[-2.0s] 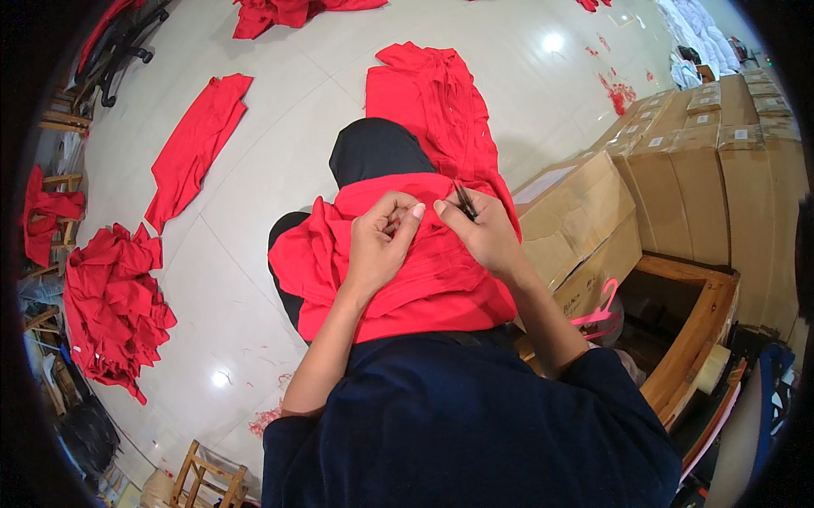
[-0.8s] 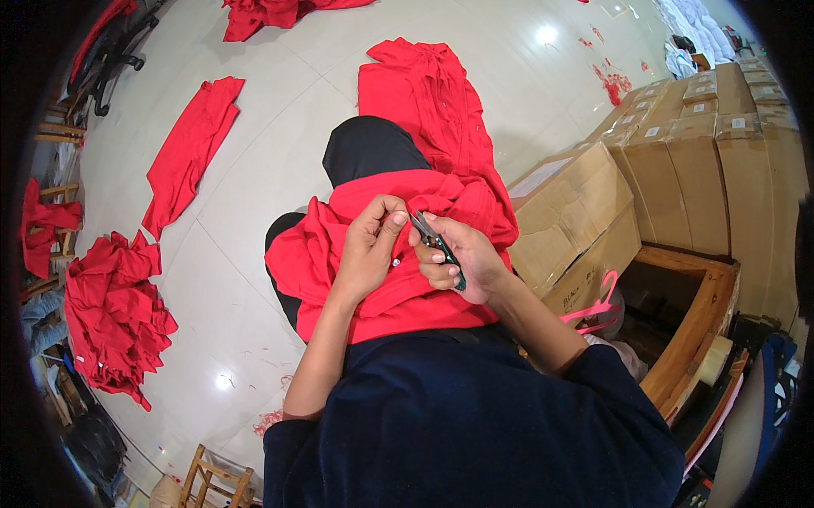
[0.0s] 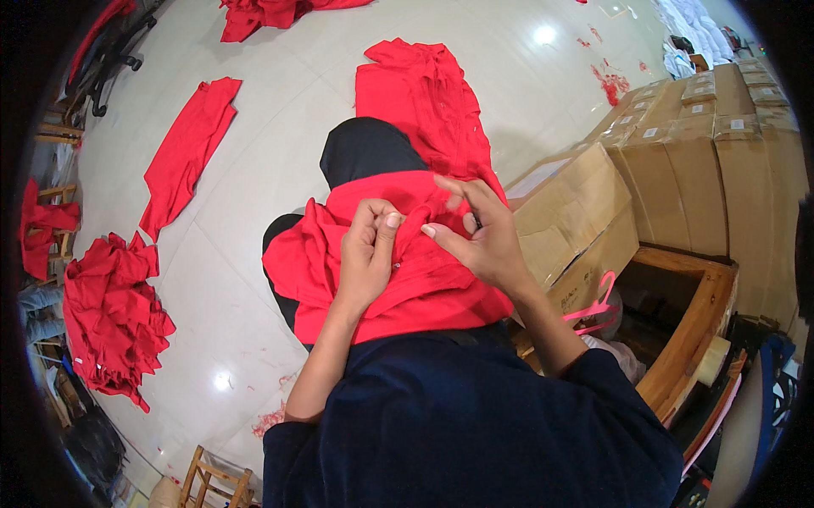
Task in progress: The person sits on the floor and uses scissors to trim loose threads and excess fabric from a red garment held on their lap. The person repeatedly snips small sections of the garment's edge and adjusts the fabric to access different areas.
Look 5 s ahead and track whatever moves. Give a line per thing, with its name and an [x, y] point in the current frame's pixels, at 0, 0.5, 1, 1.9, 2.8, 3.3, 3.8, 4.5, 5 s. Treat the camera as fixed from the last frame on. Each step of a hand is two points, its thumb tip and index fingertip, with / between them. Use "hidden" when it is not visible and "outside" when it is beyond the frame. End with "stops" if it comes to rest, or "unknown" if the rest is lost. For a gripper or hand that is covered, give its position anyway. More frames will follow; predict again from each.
red garment: [413, 273] [416, 273] [418, 276] [416, 274] [417, 276] [419, 275] [420, 273] [397, 251] [390, 255]
black thread snips: [473, 224] [462, 227] [474, 229] [478, 230] [460, 257] [459, 260] [458, 252] [499, 237] [461, 220]
left hand: [394, 212]/[397, 217] [412, 228]/[414, 223] [424, 230]/[431, 219] [419, 226]/[420, 229] [419, 228]/[416, 229] [423, 235]/[420, 235] [424, 234]/[420, 234] [251, 283]/[268, 280] [250, 305]/[236, 296]
right hand: [432, 223]/[441, 195] [440, 223]/[456, 219] [446, 225]/[461, 223] [444, 234]/[461, 236] [450, 230]/[434, 265] [446, 233]/[436, 268] [449, 224]/[444, 252] [496, 200]/[489, 237] [451, 235]/[438, 206]

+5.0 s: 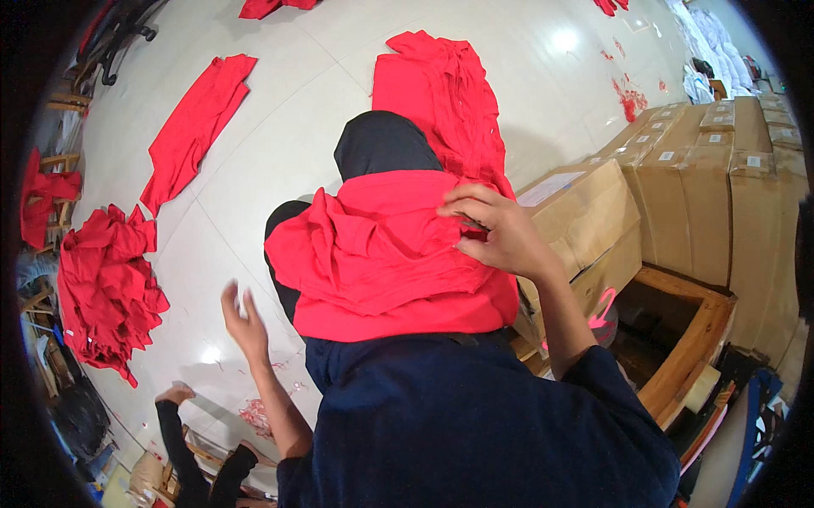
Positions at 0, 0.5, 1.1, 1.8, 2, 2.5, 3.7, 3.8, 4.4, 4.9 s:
red garment: [397, 257] [410, 256] [400, 256] [403, 253] [400, 251] [393, 253] [383, 271] [372, 273] [364, 280] [385, 272]
black thread snips: [472, 226] [518, 226] [509, 250] [503, 262] [504, 265] [437, 190] [478, 197] [477, 187] [427, 204] [478, 277]
left hand: [246, 292]/[232, 281] [342, 257]/[340, 246] [335, 278]/[336, 270] [341, 300]/[343, 272] [338, 303]/[341, 279] [326, 222]/[308, 219] [278, 249]/[280, 236] [260, 266]/[260, 254] [389, 218]/[369, 166] [405, 173]/[385, 162]
right hand: [460, 240]/[450, 210] [495, 222]/[505, 218] [495, 245]/[500, 241] [494, 256]/[485, 243] [493, 262]/[485, 251] [423, 201]/[437, 187] [453, 221]/[463, 202] [450, 221]/[453, 190] [402, 227]/[435, 172] [465, 310]/[485, 292]

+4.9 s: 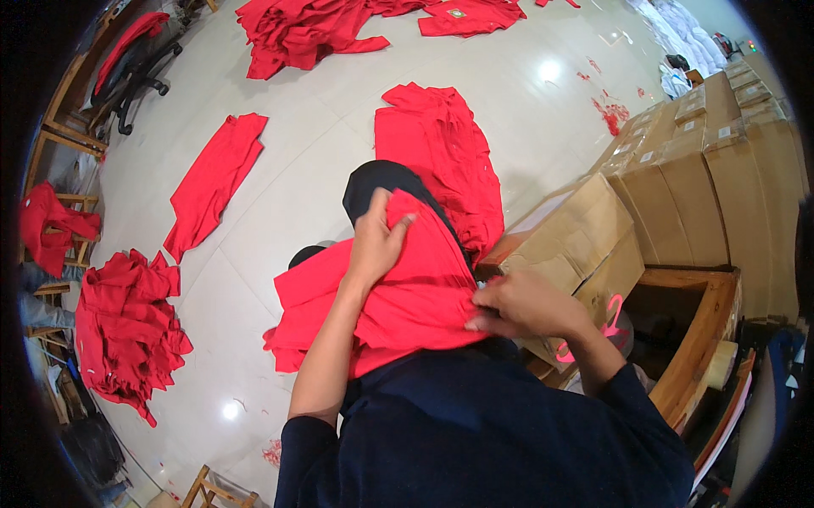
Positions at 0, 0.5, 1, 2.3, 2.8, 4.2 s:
red garment: [401, 295] [409, 283] [406, 287] [393, 296] [393, 299] [383, 303]
black thread snips: [485, 295] [495, 298] [446, 203] [409, 239] [404, 243] [393, 264]
left hand: [413, 210]/[395, 202] [398, 197]/[385, 183] [399, 209]/[389, 203] [362, 241]/[364, 241] [359, 245]/[358, 243] [333, 247]/[344, 252]
right hand: [476, 325]/[493, 308] [490, 326]/[495, 294] [426, 207]/[431, 192] [387, 256]/[378, 241] [383, 256]/[378, 256] [376, 277]/[382, 262]

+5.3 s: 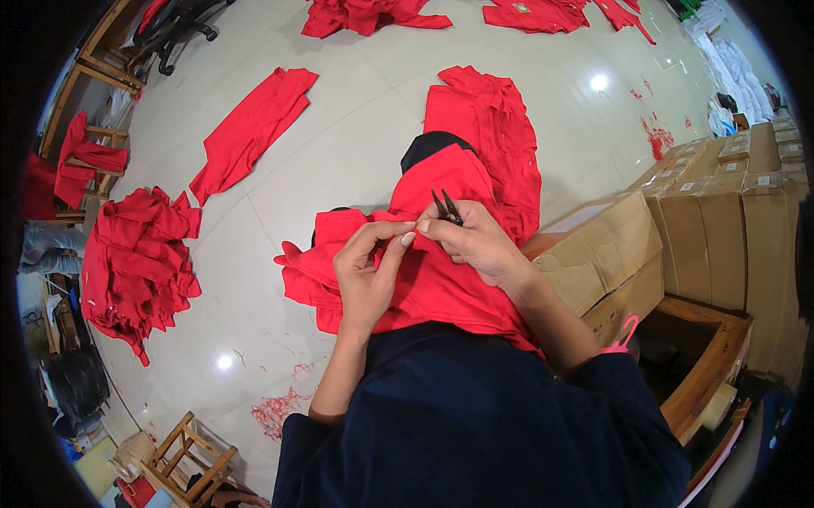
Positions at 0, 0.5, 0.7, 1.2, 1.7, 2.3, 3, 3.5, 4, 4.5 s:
red garment: [417, 273] [412, 269] [416, 261] [373, 257] [427, 264] [413, 272] [429, 269] [413, 260] [410, 263] [409, 270]
black thread snips: [448, 211] [457, 207] [457, 211] [457, 221] [450, 212] [443, 219] [421, 232] [450, 222] [447, 231] [444, 224]
left hand: [408, 239]/[406, 226] [383, 222]/[388, 225] [391, 215]/[398, 218] [408, 214]/[412, 218] [418, 246]/[407, 216] [402, 240]/[389, 212] [398, 236]/[396, 210] [382, 234]/[378, 236] [378, 227]/[373, 224] [382, 231]/[382, 221]
right hand: [423, 224]/[424, 236] [426, 208]/[424, 213] [449, 208]/[440, 217] [423, 229]/[420, 216] [429, 212]/[427, 208] [413, 231]/[416, 216] [396, 236]/[403, 229] [408, 225]/[405, 213] [416, 237]/[422, 233] [410, 227]/[412, 219]

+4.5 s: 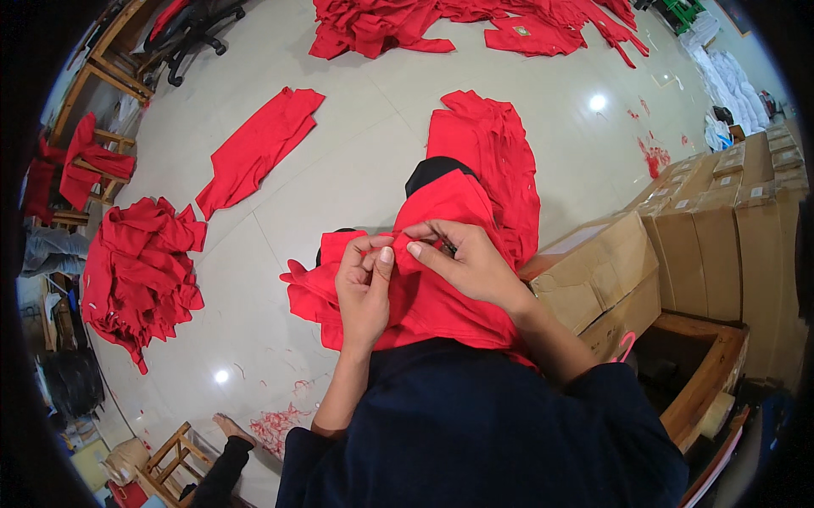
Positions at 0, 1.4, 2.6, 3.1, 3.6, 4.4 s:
black thread snips: [446, 246] [438, 233] [443, 288] [440, 282] [436, 285] [432, 282]
left hand: [388, 253]/[388, 242] [387, 259]/[386, 251] [391, 263]/[382, 256] [397, 264]/[391, 253] [391, 261]/[393, 261] [392, 262]/[395, 265]
right hand: [414, 248]/[417, 242] [413, 240]/[416, 249] [436, 250]/[411, 283] [437, 251]/[408, 282] [432, 259]/[412, 290] [430, 261]/[417, 288]

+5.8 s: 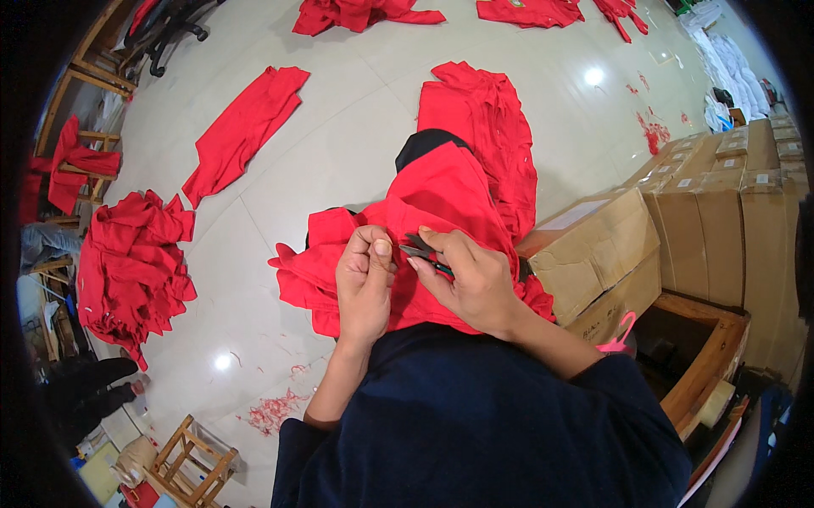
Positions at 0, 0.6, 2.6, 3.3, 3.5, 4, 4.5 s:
red garment: [404, 277] [404, 277] [411, 274] [402, 265] [405, 269] [418, 267] [421, 266]
black thread snips: [427, 254] [425, 251] [446, 225] [453, 216] [449, 218] [454, 231] [454, 220]
left hand: [381, 236]/[391, 242] [383, 240]/[391, 246] [359, 238]/[372, 240] [270, 324]/[269, 323] [367, 241]/[363, 219] [421, 218]/[415, 216] [402, 219]/[406, 234]
right hand: [420, 263]/[426, 231] [416, 255]/[424, 229] [417, 235]/[427, 234] [438, 224]/[435, 233] [436, 226]/[432, 235] [429, 235]/[444, 210] [447, 232]/[438, 230]

